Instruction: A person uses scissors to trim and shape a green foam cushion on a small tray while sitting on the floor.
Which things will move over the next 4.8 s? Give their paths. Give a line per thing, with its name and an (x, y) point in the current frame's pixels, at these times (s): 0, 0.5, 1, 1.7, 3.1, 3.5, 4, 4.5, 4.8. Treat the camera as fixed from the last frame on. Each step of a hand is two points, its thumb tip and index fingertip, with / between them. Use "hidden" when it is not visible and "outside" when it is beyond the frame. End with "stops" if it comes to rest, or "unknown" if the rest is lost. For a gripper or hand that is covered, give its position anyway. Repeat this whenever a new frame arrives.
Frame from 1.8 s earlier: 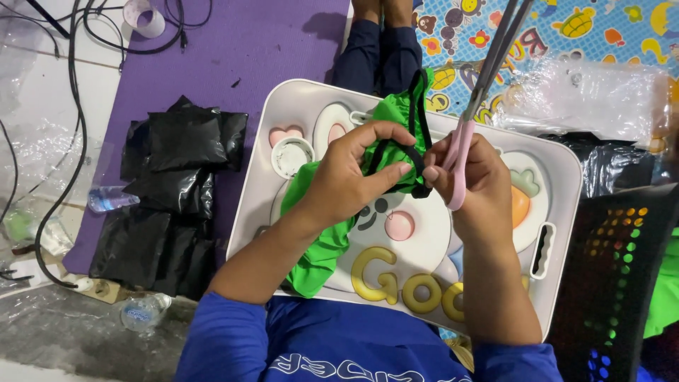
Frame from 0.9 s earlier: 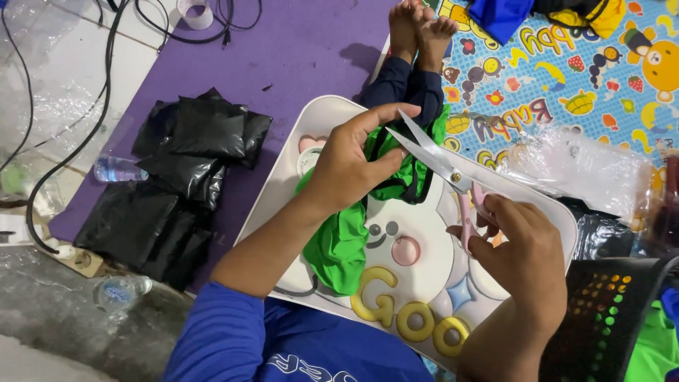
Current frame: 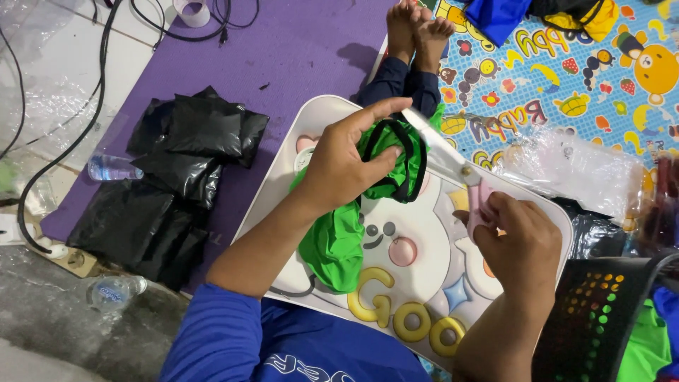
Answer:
pink-handled scissors: (466, 171) (508, 159) (507, 158) (506, 163) (449, 190) (450, 190) (450, 187) (514, 187) (479, 187)
green fabric cover with black trim: (359, 202) (358, 200) (380, 209) (390, 217) (366, 201) (364, 200) (361, 199) (355, 200) (354, 200)
left hand: (393, 157)/(406, 105) (392, 140)/(402, 125) (441, 177)/(448, 179) (442, 197)/(444, 209) (401, 143)/(402, 131) (394, 143)/(397, 124) (397, 141)/(400, 127) (394, 138)/(399, 128) (393, 141)/(397, 134)
right hand: (475, 217)/(491, 202) (465, 215)/(505, 200) (450, 200)/(475, 183) (456, 205)/(474, 186) (447, 260)/(470, 228) (448, 251)/(471, 231) (452, 243)/(472, 234) (459, 242)/(501, 221) (442, 247)/(480, 225)

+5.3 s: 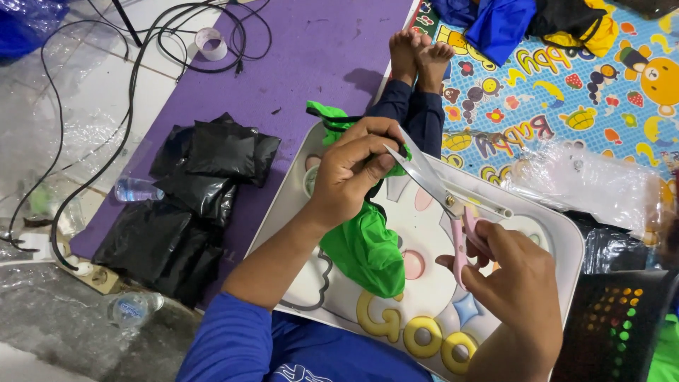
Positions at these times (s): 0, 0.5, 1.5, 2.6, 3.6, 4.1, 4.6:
pink-handled scissors: (450, 202) (446, 202) (523, 182) (482, 189) (498, 190) (460, 216) (460, 214)
green fabric cover with black trim: (359, 216) (361, 218) (367, 218) (401, 240) (391, 232) (373, 232) (363, 232)
left hand: (394, 164)/(399, 161) (395, 168)/(403, 167) (383, 181)/(392, 178) (437, 203)/(445, 209) (418, 198)/(416, 180) (402, 191)/(403, 170) (399, 194)/(399, 171)
right hand: (446, 264)/(469, 235) (444, 256)/(466, 237) (471, 235)/(499, 210) (446, 235)/(460, 213) (466, 250)/(496, 221) (459, 274)/(484, 240) (475, 264)/(488, 241)

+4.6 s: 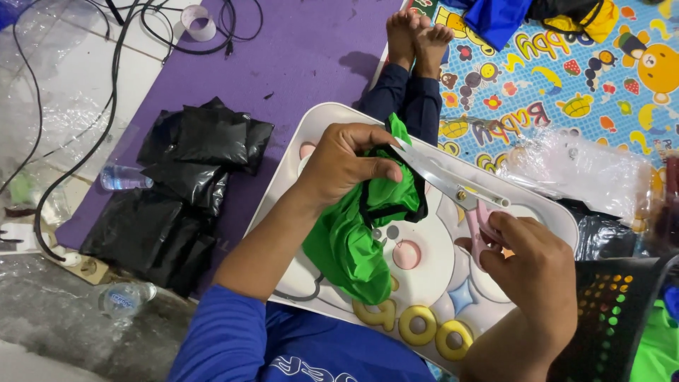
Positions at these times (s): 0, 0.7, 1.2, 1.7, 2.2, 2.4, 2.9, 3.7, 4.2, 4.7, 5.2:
pink-handled scissors: (462, 195) (457, 193) (547, 170) (488, 152) (479, 171) (509, 157) (480, 157) (530, 166) (496, 167) (511, 162) (510, 163)
green fabric cover with black trim: (361, 216) (354, 215) (366, 215) (397, 199) (393, 209) (396, 213) (402, 230) (402, 220) stops
left hand: (399, 177)/(399, 152) (399, 177)/(398, 153) (407, 182)/(409, 167) (433, 198)/(436, 217) (425, 193)/(428, 200) (434, 212)/(418, 204) (432, 214)/(427, 192) (417, 202)/(420, 187) (422, 215)/(428, 206) (422, 210)/(422, 188) (416, 210)/(422, 184)
right hand: (476, 246)/(490, 223) (455, 248)/(481, 218) (488, 218)/(513, 200) (444, 200)/(456, 191) (444, 218)/(455, 205) (476, 207)/(479, 196) (448, 193)/(454, 190) (472, 198)/(488, 192) (452, 210)/(460, 195) (476, 205)/(477, 195) (479, 201)/(478, 193)

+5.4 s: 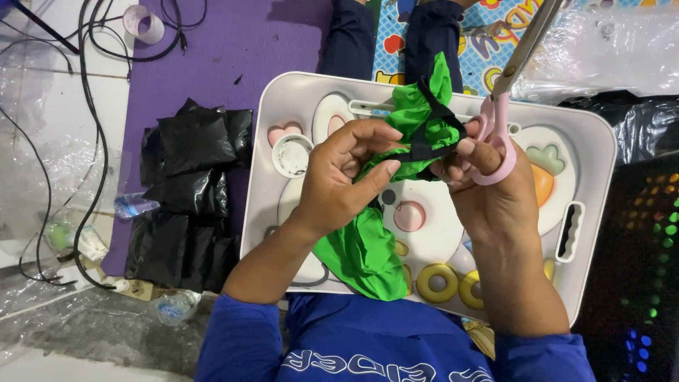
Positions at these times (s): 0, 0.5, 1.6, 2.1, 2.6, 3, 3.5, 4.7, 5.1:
pink-handled scissors: (506, 76) (496, 82) (490, 79) (505, 76) (490, 74) (518, 143) (519, 167) hidden (536, 227)
green fabric cover with black trim: (376, 191) (375, 192) (374, 192) (373, 191) (364, 187) (335, 183) (329, 201) (327, 114) (369, 136)
left hand: (392, 172)/(394, 136) (394, 162)/(410, 142) (399, 167)/(403, 161) (395, 150)/(403, 142) (377, 134)/(391, 127) (346, 137)/(333, 126) (348, 145)/(349, 137) (271, 104)/(250, 96) (314, 115)/(323, 123)
right hand: (467, 145)/(471, 129) (467, 145)/(469, 129) (457, 140)/(457, 126) (467, 133)/(466, 124) (460, 138)/(476, 128) (526, 191)/(546, 196) (532, 216)/(549, 206) (464, 106)/(467, 97) (493, 110)/(481, 104)

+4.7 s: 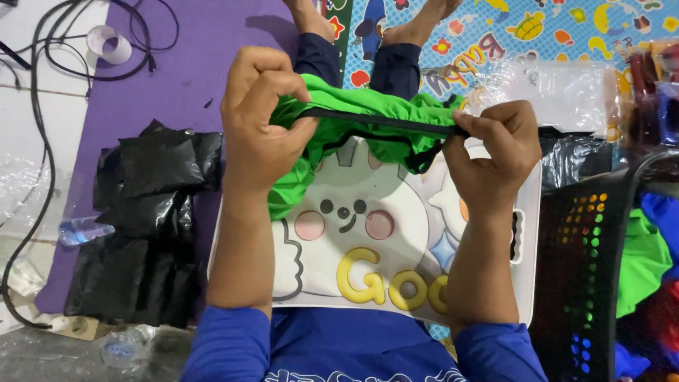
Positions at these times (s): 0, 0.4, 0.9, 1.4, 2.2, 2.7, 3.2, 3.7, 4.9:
green fabric cover with black trim: (355, 125) (382, 147) (395, 169) (403, 178) (404, 174) (403, 173) (402, 175) (402, 176) (398, 179)
left hand: (314, 113)/(307, 101) (343, 126)/(350, 133) (357, 138)/(362, 148) (422, 172)/(431, 152) (397, 158)/(401, 166) (397, 159)/(400, 164) (413, 157)/(418, 159) (418, 158)/(426, 156) (425, 163)/(430, 155)
right hand: (454, 127)/(459, 118) (474, 131)/(464, 127) (483, 148)/(474, 147) (481, 149)/(470, 151) (468, 137)/(455, 136) (452, 128)/(460, 127) (447, 146)/(442, 144) (455, 148)/(449, 152) (453, 150)/(443, 153)

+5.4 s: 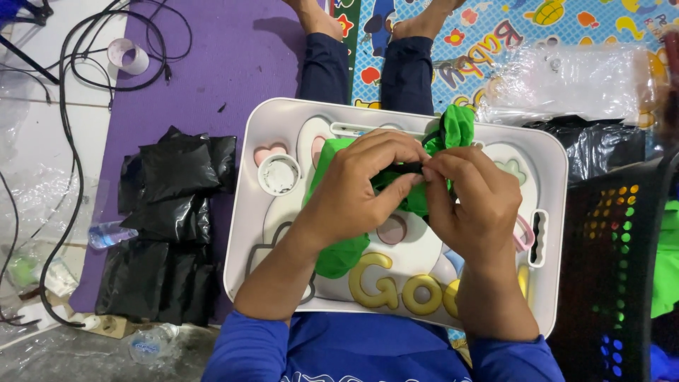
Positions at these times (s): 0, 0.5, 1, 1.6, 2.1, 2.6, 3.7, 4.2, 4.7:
pink-handled scissors: (517, 212) (499, 198) (490, 191) (494, 190) (495, 214) (482, 221) (469, 209) (498, 215) (470, 220)
green fabric cover with black trim: (387, 187) (381, 191) (351, 206) (346, 214) (341, 213) (331, 217) (332, 218) stops
left hand: (421, 175)/(423, 166) (395, 166)/(402, 158) (375, 159)/(381, 149) (374, 166)/(381, 154) (378, 170)/(383, 156) (385, 182)/(383, 167) (389, 186)/(389, 179) (384, 182)/(394, 171) (387, 188)/(394, 168)
right hand: (434, 155)/(427, 164) (485, 145)/(486, 143) (493, 223)/(508, 217) (504, 241)/(513, 225) (502, 276)/(490, 250) (443, 295)/(464, 253) (476, 259)/(476, 246) (456, 271)/(485, 244) (459, 281)/(480, 252)

